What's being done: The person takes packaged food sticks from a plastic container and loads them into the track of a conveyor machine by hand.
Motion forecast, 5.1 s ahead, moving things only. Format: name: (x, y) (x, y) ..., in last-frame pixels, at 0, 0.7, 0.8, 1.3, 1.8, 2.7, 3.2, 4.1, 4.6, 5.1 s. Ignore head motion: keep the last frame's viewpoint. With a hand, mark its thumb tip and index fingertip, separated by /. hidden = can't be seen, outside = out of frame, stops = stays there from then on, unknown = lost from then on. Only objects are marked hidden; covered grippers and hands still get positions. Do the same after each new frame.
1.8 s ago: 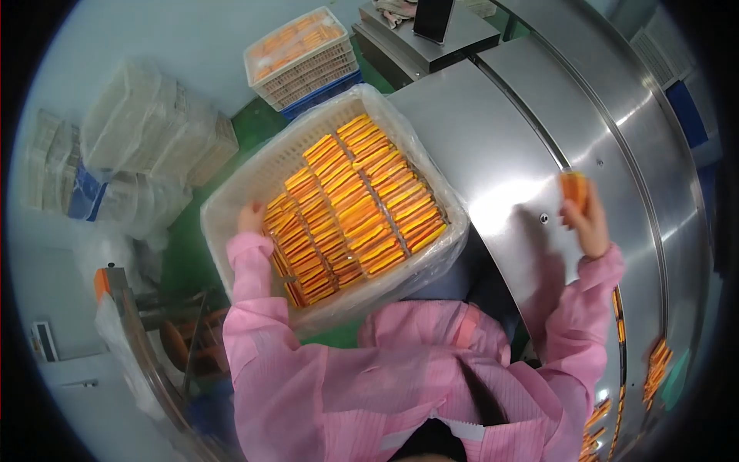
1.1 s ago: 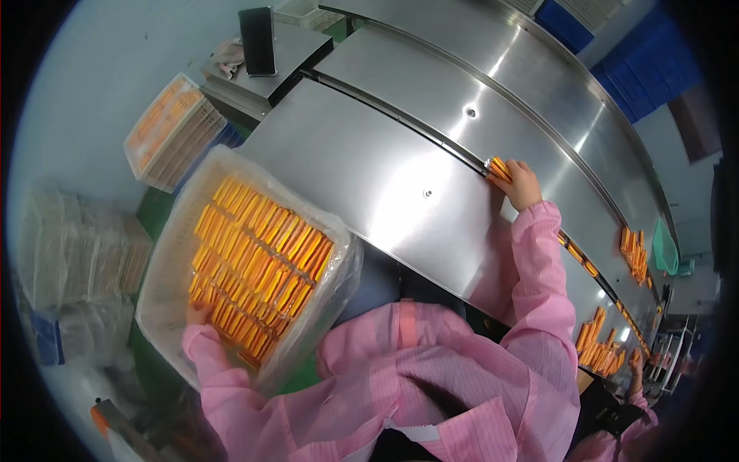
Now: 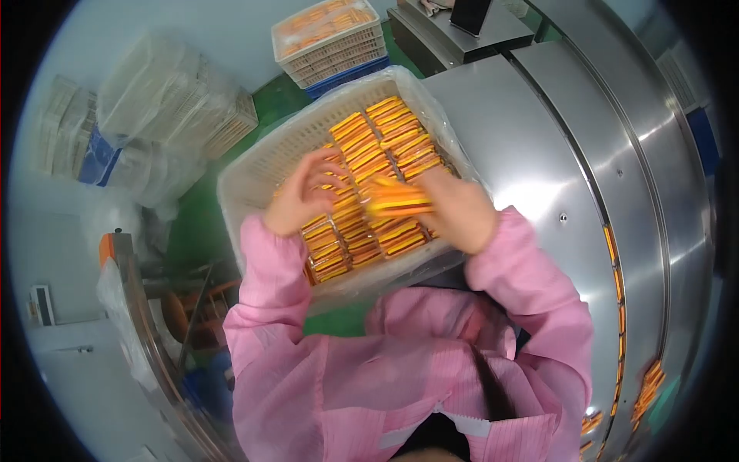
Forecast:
bunch of orange packaged food sticks: (398, 199) (606, 201) (607, 203) (596, 174) hidden hidden hidden hidden hidden hidden
bunch of orange packaged food sticks: hidden hidden hidden hidden (352, 201) (597, 174) (593, 162) (575, 121) hidden hidden
bunch of orange packaged food sticks: hidden hidden hidden hidden hidden hidden hidden (263, 178) (412, 154) (594, 150)
left hand: (337, 201)/(337, 164) (303, 210)/(298, 207) (302, 210)/(297, 207) (300, 204)/(298, 202) (367, 212)/(363, 189) (289, 191)/(284, 187) (284, 193)/(283, 193) (264, 180)/(257, 172) (370, 218)/(369, 172) (285, 216)/(286, 214)
right hand: (422, 212)/(423, 187) (606, 212)/(613, 207) (607, 214)/(614, 209) (593, 189)/(606, 186) (389, 225)/(371, 182) (593, 182)/(603, 174) (588, 169)/(596, 162) (570, 127)/(581, 126) (407, 238)/(392, 210) (592, 157)/(590, 160)

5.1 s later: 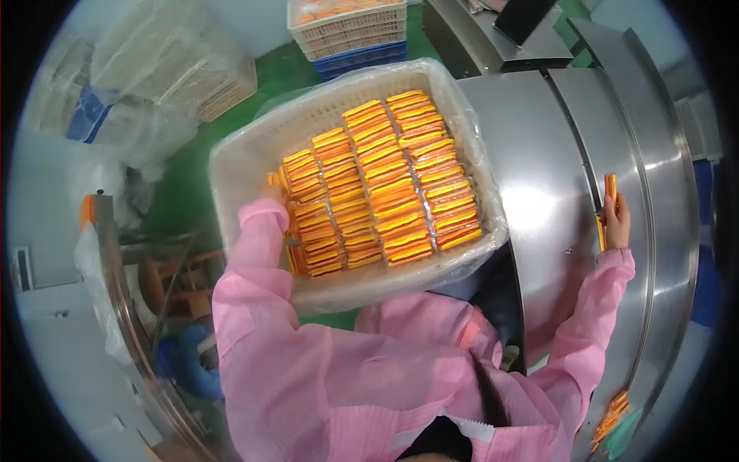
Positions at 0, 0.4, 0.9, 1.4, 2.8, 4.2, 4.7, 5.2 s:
bunch of orange packaged food sticks: (611, 189) (611, 200) (602, 204) (609, 242) hidden hidden hidden hidden
bunch of orange packaged food sticks: hidden hidden hidden hidden hidden (351, 178) (610, 199) (603, 205)
left hand: (279, 198)/(279, 195) (290, 209)/(287, 200) (289, 211)/(288, 207) (287, 211)/(281, 208) (291, 159)/(289, 165) (344, 186)/(329, 165) (291, 168)/(289, 164) (294, 171)/(291, 164)
right hand: (608, 196)/(605, 197) (606, 206)/(612, 203) (600, 203)/(605, 204) (606, 243)/(611, 239) (584, 242)/(590, 229) (424, 238)/(428, 182) (600, 203)/(603, 197) (596, 212)/(605, 205)

